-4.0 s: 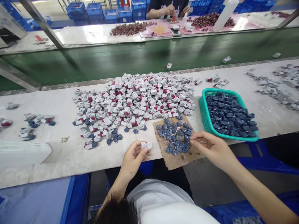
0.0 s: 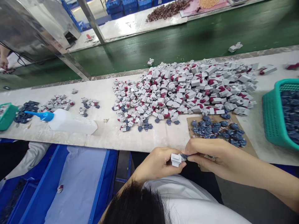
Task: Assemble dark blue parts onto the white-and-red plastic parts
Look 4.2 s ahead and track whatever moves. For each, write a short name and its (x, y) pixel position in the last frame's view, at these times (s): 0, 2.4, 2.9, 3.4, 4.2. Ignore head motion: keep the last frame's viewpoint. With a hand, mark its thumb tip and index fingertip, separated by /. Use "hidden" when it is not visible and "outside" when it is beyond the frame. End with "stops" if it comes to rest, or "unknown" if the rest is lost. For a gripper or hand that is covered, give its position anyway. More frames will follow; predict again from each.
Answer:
white-and-red plastic part: (176, 160) hidden hidden hidden (74, 180)
white-and-red plastic part: (150, 62) (139, 50) (159, 116) (199, 158) (183, 146)
dark blue part: hidden hidden (240, 138) (221, 158) (227, 141)
left hand: (185, 165)/(183, 167) (133, 57)/(130, 60) (162, 116)/(161, 116) (224, 163)/(225, 159) (188, 151)/(189, 139)

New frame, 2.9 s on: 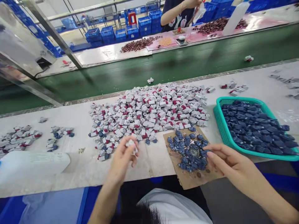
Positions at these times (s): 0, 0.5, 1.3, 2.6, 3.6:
white-and-red plastic part: (132, 146) (178, 178) (162, 168) (166, 166) (167, 171)
dark blue part: (204, 152) (193, 176) (197, 155) (194, 152) (174, 176)
left hand: (137, 143)/(137, 140) (195, 183)/(196, 177) (167, 174)/(167, 159) (168, 174)/(167, 167) (170, 184)/(162, 177)
right hand: (208, 154)/(204, 151) (196, 176)/(191, 176) (198, 156)/(198, 156) (195, 157)/(200, 157) (172, 182)/(175, 183)

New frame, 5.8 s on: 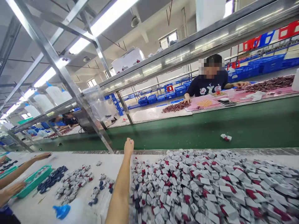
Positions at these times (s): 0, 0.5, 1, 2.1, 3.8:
white-and-red plastic part: (128, 139) outside outside outside hidden
left hand: (136, 140)/(134, 140) outside outside outside unknown

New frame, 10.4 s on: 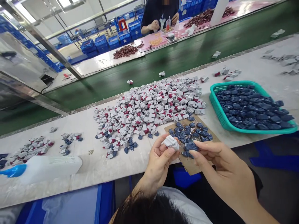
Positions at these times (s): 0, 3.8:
white-and-red plastic part: (130, 82) (164, 131)
left hand: (176, 148)/(168, 136) (159, 129)/(160, 119)

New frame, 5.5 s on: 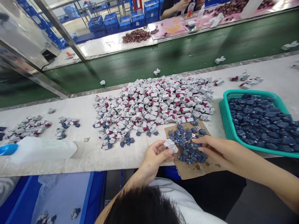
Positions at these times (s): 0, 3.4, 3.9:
white-and-red plastic part: (157, 72) (111, 76) hidden
left hand: (176, 149)/(172, 144) (117, 71)/(117, 72) (158, 64)/(159, 59)

